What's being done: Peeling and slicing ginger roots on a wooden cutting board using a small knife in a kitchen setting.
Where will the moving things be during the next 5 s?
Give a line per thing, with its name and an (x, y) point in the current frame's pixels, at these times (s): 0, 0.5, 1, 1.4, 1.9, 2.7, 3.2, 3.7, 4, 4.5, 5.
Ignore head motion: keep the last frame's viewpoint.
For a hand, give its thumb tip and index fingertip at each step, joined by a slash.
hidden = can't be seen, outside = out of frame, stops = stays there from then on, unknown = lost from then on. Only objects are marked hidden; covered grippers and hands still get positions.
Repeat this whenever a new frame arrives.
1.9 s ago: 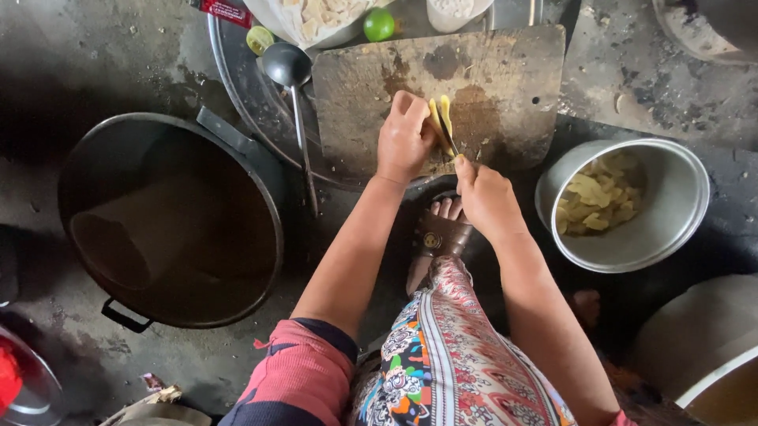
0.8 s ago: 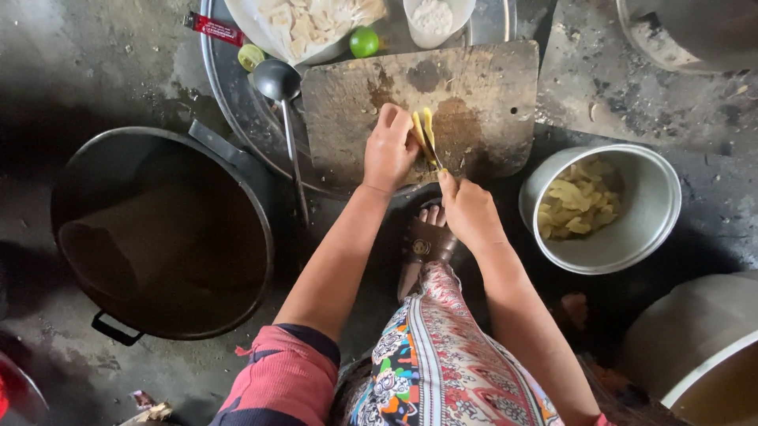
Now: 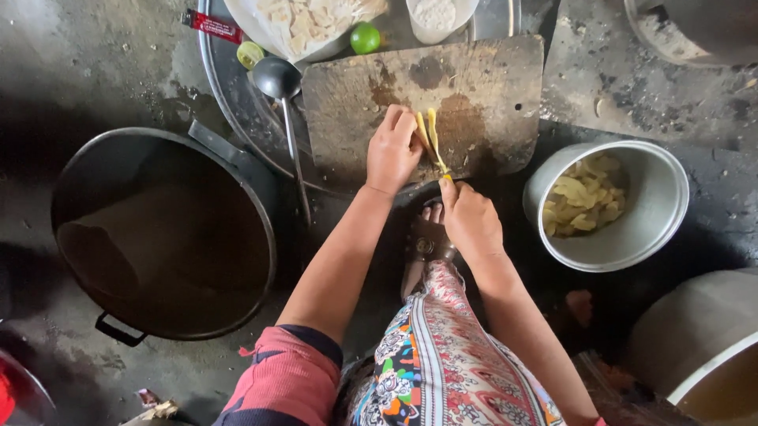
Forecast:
small yellow-handled knife: (442, 167) (448, 173) (445, 169) (448, 176) (450, 177) (448, 182) (441, 175) (440, 174) stops
right hand: (444, 181)/(452, 196) (455, 188)/(462, 203) (449, 183)/(458, 196) (456, 193)/(462, 206) (457, 196)/(461, 207) (451, 200)/(455, 212) (440, 192)/(451, 204) (438, 195)/(455, 202) (438, 191)/(450, 198) stops

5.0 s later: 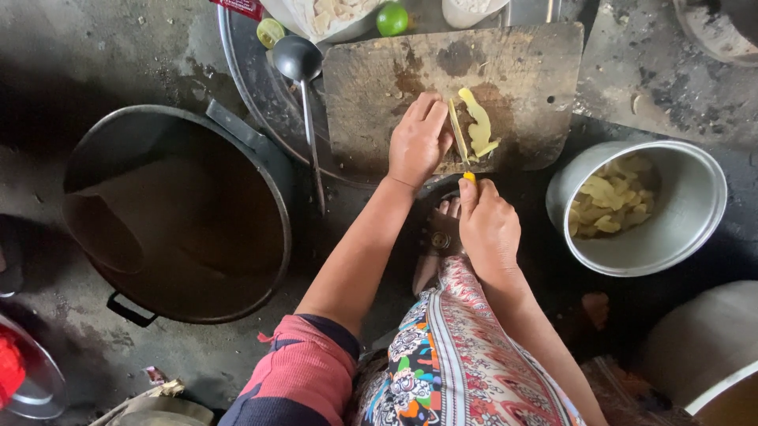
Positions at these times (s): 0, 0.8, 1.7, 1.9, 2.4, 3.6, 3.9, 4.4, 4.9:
small yellow-handled knife: (465, 163) (465, 164) (467, 143) (468, 144) (485, 163) (466, 175) stops
left hand: (445, 131)/(442, 120) (444, 129)/(440, 122) (449, 130)/(444, 121) (446, 129)/(444, 119) (438, 125)/(435, 123) (439, 127)/(439, 122) (442, 131)/(439, 120) (440, 112)/(446, 99) (441, 110)/(446, 103)
right hand: (464, 183)/(473, 197) (462, 183)/(473, 195) (468, 156)/(468, 179) (474, 154)/(471, 191) (494, 177)/(484, 206) (468, 190)/(466, 207) stops

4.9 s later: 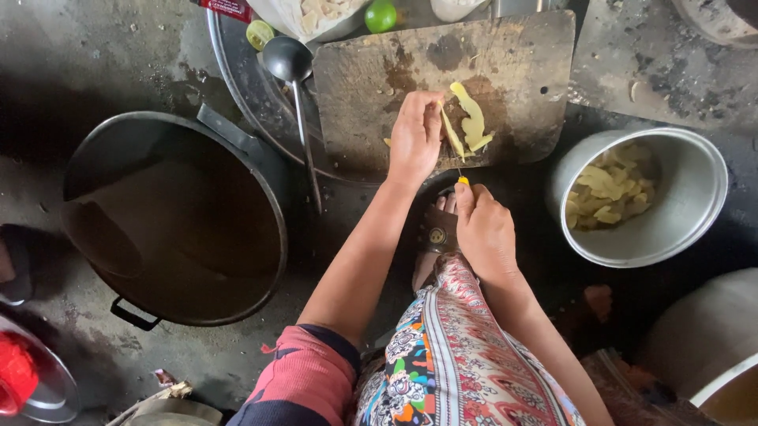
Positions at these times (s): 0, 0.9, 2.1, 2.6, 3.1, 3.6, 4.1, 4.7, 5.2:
left hand: (433, 106)/(438, 99) (431, 114)/(433, 104) (435, 116)/(438, 104) (434, 115)/(436, 103) (435, 118)/(435, 106) (436, 120)/(435, 108) (437, 123)/(436, 109) (439, 122)/(437, 109) (433, 126)/(434, 114)
right hand: (460, 185)/(464, 202) (461, 186)/(469, 201) (462, 175)/(471, 191) (463, 172)/(472, 189) (464, 175)/(474, 194) stops

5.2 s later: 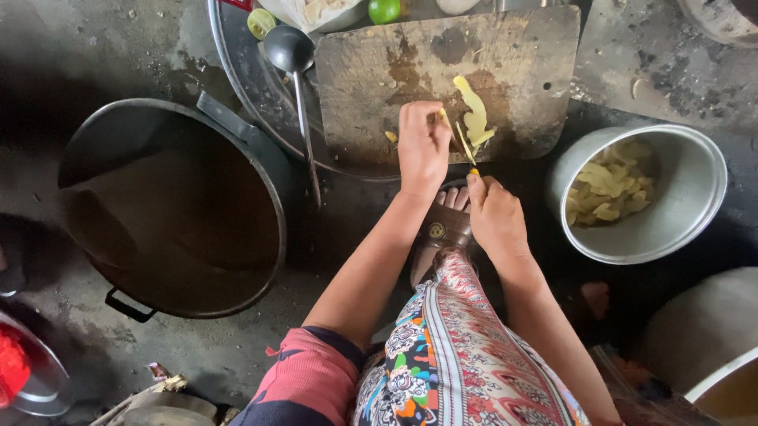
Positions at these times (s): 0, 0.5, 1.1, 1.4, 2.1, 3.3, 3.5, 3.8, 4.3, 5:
small yellow-handled knife: (471, 163) (462, 146) (464, 158) (468, 158) (466, 160) (472, 162) (492, 144) (482, 143) (480, 143) (474, 148)
left hand: (437, 119)/(438, 107) (450, 100)/(439, 91) (448, 99)/(443, 94) (450, 101)/(445, 95) (448, 108)/(442, 103) (448, 107)/(440, 104) (443, 108)/(438, 108) (438, 104)/(437, 111) (458, 114)/(438, 116) (436, 116)/(439, 108)
right hand: (473, 174)/(476, 191) (463, 158)/(460, 182) (469, 172)/(464, 198) (472, 167)/(469, 200) (469, 169)/(466, 201) (479, 178)/(476, 185) (503, 158)/(492, 178) (501, 158)/(472, 200) (500, 156)/(470, 190) (484, 161)/(465, 194)

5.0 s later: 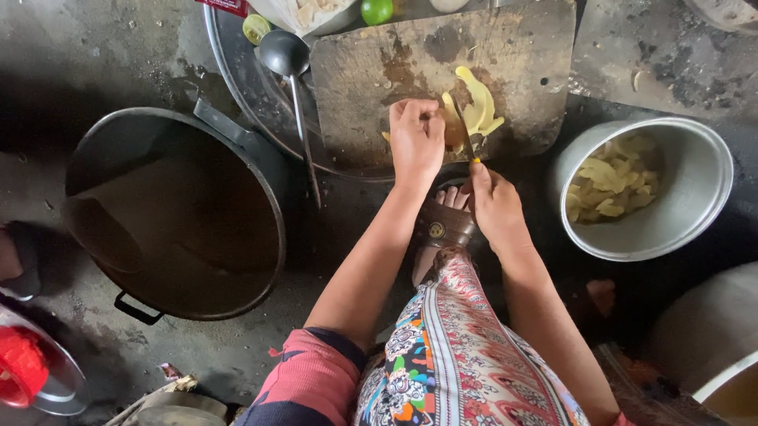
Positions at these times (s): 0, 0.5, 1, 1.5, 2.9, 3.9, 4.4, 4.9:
small yellow-handled knife: (470, 147) (467, 152) (451, 165) (449, 163) (449, 138) (454, 143) (455, 138) (469, 144)
large ginger root piece: (451, 116) (432, 117) (433, 120) (432, 120) (432, 117) (435, 117) (435, 116) (421, 100)
left hand: (431, 116)/(434, 108) (422, 120)/(418, 100) (425, 124)/(420, 106) (423, 125)/(420, 112) (426, 124)/(422, 116) (427, 126)/(423, 113) (427, 126)/(424, 114) (415, 122)/(414, 100)
right hand: (481, 160)/(463, 193) (479, 163)/(462, 196) (455, 180)/(457, 194) (451, 178)/(456, 189) (452, 151)/(454, 185) (462, 157)/(456, 196) (459, 152)/(452, 192) (488, 163)/(469, 198)

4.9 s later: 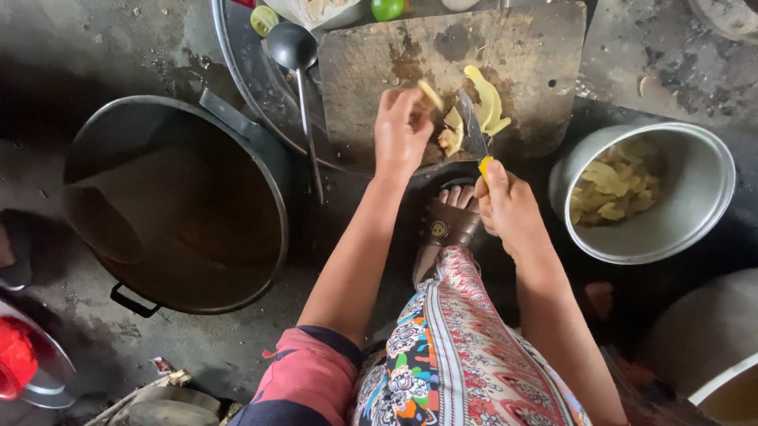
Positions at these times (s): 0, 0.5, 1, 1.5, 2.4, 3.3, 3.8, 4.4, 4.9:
small yellow-handled knife: (477, 142) (472, 155) (471, 160) (488, 152) (455, 165) (451, 174) stops
large ginger root piece: (430, 96) (413, 58) stops
small ginger chunk: (450, 140) (448, 136) (460, 138) (442, 128) (434, 123) (445, 129) (442, 129) (446, 128) (448, 131)
left hand: (422, 118)/(423, 96) (448, 152)/(433, 137) (457, 159)/(461, 136) (423, 132)/(433, 122) (432, 135)/(432, 128) (434, 137)/(440, 136) (437, 145)/(437, 129) stops
right hand: (495, 161)/(475, 196) (479, 177)/(472, 193) (477, 177)/(461, 200) (492, 175)/(467, 203) (462, 178)/(447, 202) (453, 190)/(452, 200) (456, 192)/(450, 198) (454, 187)/(449, 195) (452, 185)/(452, 193)

